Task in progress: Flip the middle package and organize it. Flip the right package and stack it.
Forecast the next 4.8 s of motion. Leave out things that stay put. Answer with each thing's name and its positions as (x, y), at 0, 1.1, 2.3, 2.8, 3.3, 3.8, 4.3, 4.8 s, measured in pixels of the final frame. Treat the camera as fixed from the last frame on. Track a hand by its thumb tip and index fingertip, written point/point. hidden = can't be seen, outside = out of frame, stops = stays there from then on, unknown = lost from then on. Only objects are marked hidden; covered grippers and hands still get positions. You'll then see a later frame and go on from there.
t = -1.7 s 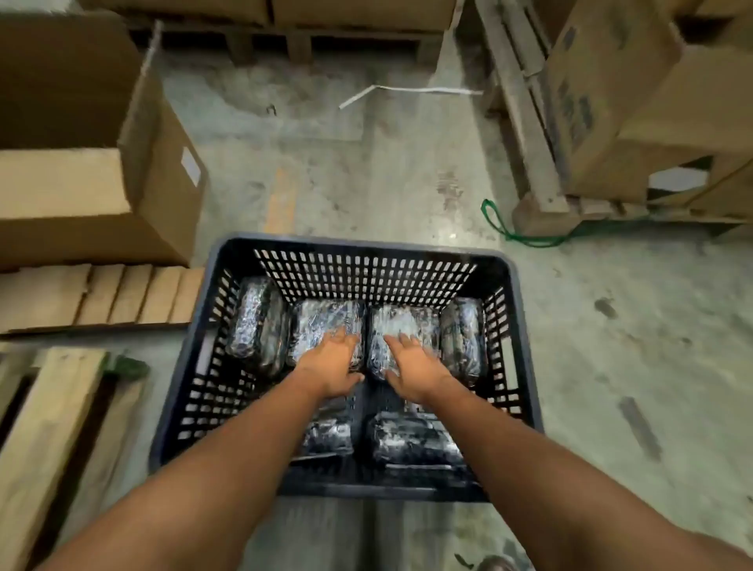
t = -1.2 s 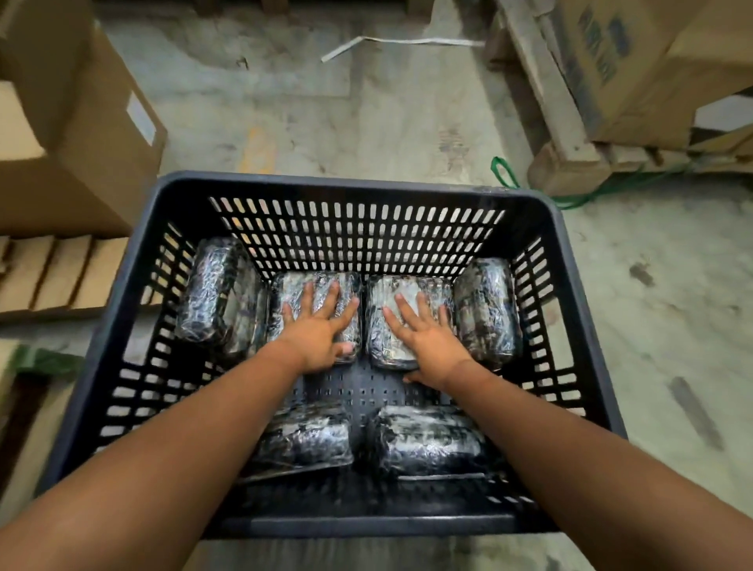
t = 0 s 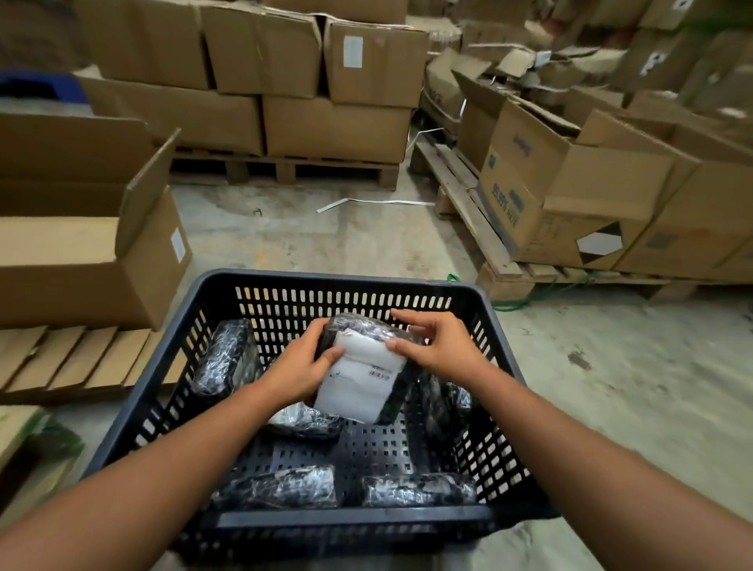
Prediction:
black plastic-wrapped package with white label: (365, 371) (377, 381) (360, 382) (382, 398) stops
black plastic-wrapped package with white label: (447, 403) (447, 403) (434, 390) (432, 378) (439, 367) (413, 312) (386, 314) (394, 348)
left hand: (342, 346)/(338, 324) (359, 426)/(356, 343) (375, 436)/(374, 369) (375, 437)/(375, 372) (402, 423)/(392, 353) (418, 366)/(411, 283) (380, 320)/(363, 255) (401, 387)/(380, 302)
right hand: (385, 347)/(390, 306) (398, 409)/(390, 342) (434, 344)/(430, 329) (417, 376)/(435, 340) (433, 357)/(436, 336) (423, 277)/(430, 263) (403, 313)/(423, 277) (406, 396)/(422, 320)

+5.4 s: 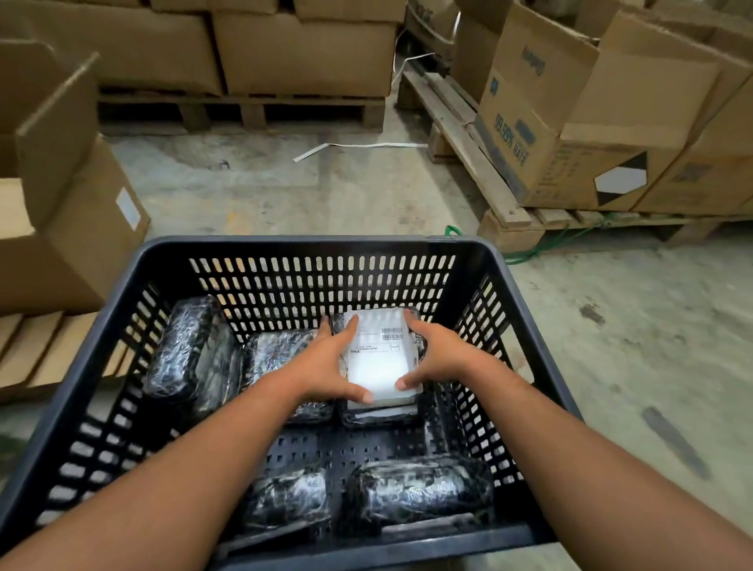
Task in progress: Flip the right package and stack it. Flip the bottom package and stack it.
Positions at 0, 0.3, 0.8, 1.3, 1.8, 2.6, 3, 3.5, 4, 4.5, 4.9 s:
black plastic-wrapped package with white label: (379, 356) (378, 355) (380, 358) (377, 401) stops
black plastic-wrapped package with white label: (421, 493) (421, 493) (421, 493) (425, 490) (401, 449) (405, 306) (388, 333) (382, 337) stops
left hand: (376, 403)/(352, 312) (370, 400)/(351, 315) (376, 398)/(367, 316) (391, 512)/(392, 478) (365, 447)/(417, 407) (368, 310)/(354, 232) (370, 357)/(358, 287) (375, 388)/(352, 295) (380, 383)/(347, 294) (300, 334)/(295, 277) (216, 398)/(227, 316)
right hand: (401, 390)/(411, 311) (402, 387)/(413, 313) (412, 388)/(409, 317) (476, 509)/(435, 428) (438, 437)/(418, 390) (420, 380)/(446, 247) (402, 352)/(419, 280) (392, 383)/(414, 297) (393, 378)/(412, 298) (372, 324)/(391, 267) (249, 396)/(248, 330)

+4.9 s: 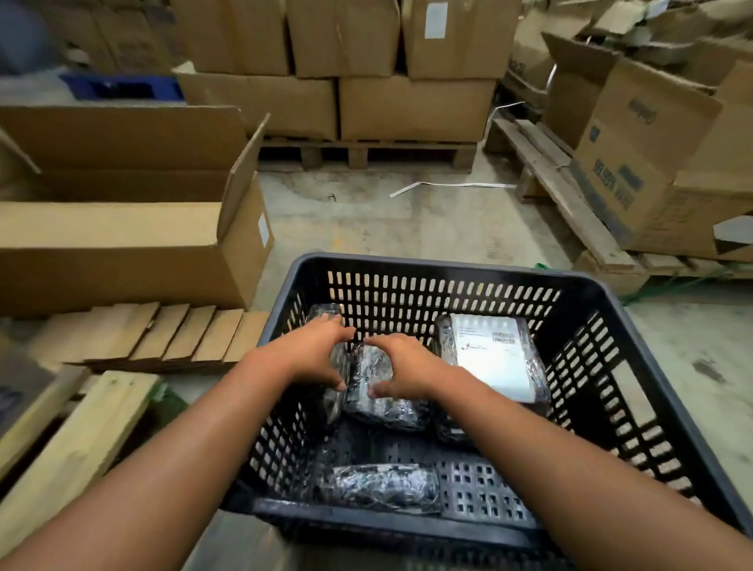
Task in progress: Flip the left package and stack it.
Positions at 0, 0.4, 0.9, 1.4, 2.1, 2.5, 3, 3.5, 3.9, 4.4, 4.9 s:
black plastic-wrapped package with white label: (386, 389) (384, 380) (379, 372) (381, 360) (409, 321) (391, 307) (403, 337) (394, 377) (390, 383) (394, 377) (388, 393)
black plastic-wrapped package with white label: (327, 365) (320, 360) (320, 361) (326, 360) (330, 339) stops
left hand: (342, 389)/(352, 322) (318, 383)/(338, 334) (319, 390)/(331, 312) (327, 390)/(332, 306) (372, 327)/(363, 247) (361, 317)/(351, 252) (378, 391)/(363, 295) (357, 397)/(358, 363) (354, 406)/(370, 379) (361, 404)/(369, 383) (331, 325)/(339, 290)
right hand: (366, 393)/(366, 336) (413, 419)/(361, 373) (392, 405)/(362, 404) (390, 364)/(376, 322) (436, 307)/(431, 264) (397, 388)/(434, 261) (407, 392)/(436, 299) (402, 416)/(410, 372) (412, 431)/(426, 388) (425, 424)/(439, 400) (357, 402)/(353, 354)

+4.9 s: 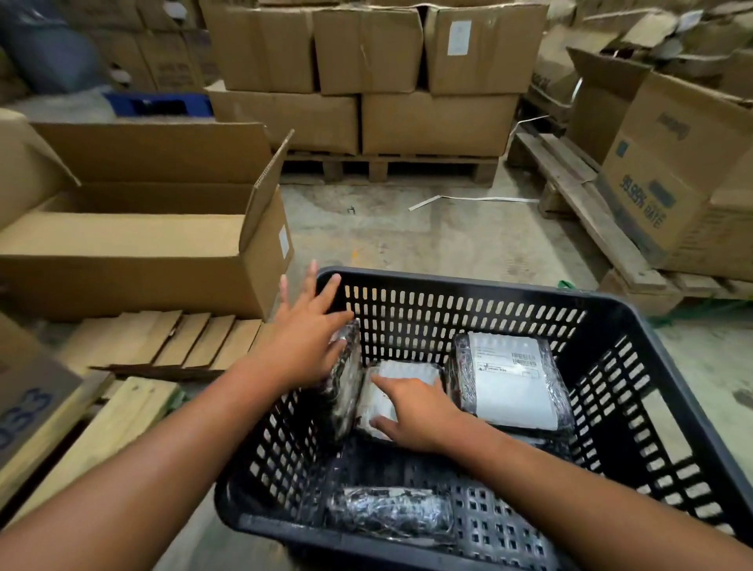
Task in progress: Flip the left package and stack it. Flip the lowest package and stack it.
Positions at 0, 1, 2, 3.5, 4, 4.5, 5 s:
black plastic-wrapped package with white label: (339, 379) (348, 382) (426, 332) (404, 384) (406, 391) (405, 424) (405, 424)
black plastic-wrapped package with white label: (391, 513) (391, 513) (391, 513) (391, 513) (391, 513) (401, 510) (395, 463)
left hand: (347, 340)/(355, 305) (314, 347)/(313, 283) (393, 354)/(384, 272) (388, 434)/(377, 349) (391, 436)/(389, 360) (361, 527)/(396, 485) (366, 460)/(410, 406)
right hand: (370, 419)/(368, 370) (346, 390)/(351, 331) (462, 298)/(461, 256) (409, 438)/(429, 356) (442, 429)/(430, 385) (447, 536)/(411, 479) (440, 437)/(418, 410)

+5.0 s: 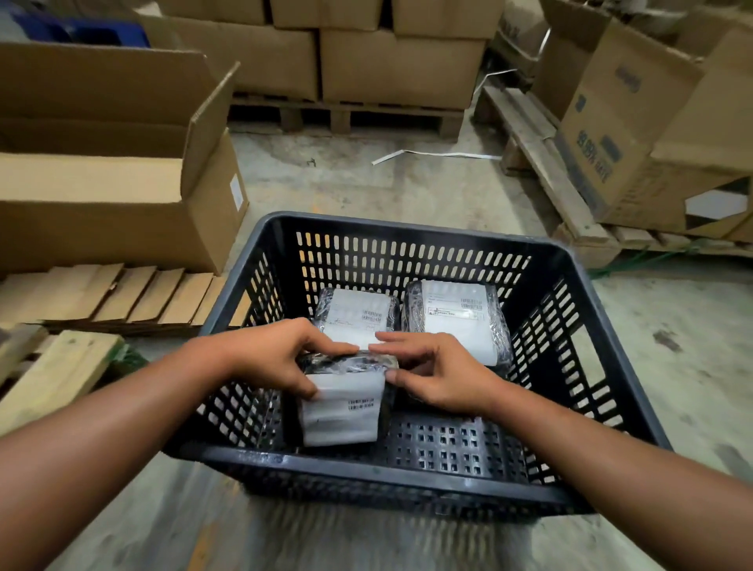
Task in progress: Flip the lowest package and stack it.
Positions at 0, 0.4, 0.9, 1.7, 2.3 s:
black plastic-wrapped package with white label: (344, 398) (360, 331) (387, 289) (356, 314) (358, 312)
left hand: (316, 397)/(359, 346) (319, 314)/(355, 259) (357, 366)/(351, 223) (332, 360)/(324, 271) (360, 348)/(332, 272)
right hand: (387, 373)/(366, 349) (382, 325)/(375, 297) (409, 281)/(405, 251) (370, 322)/(372, 280) (371, 319)/(385, 278)

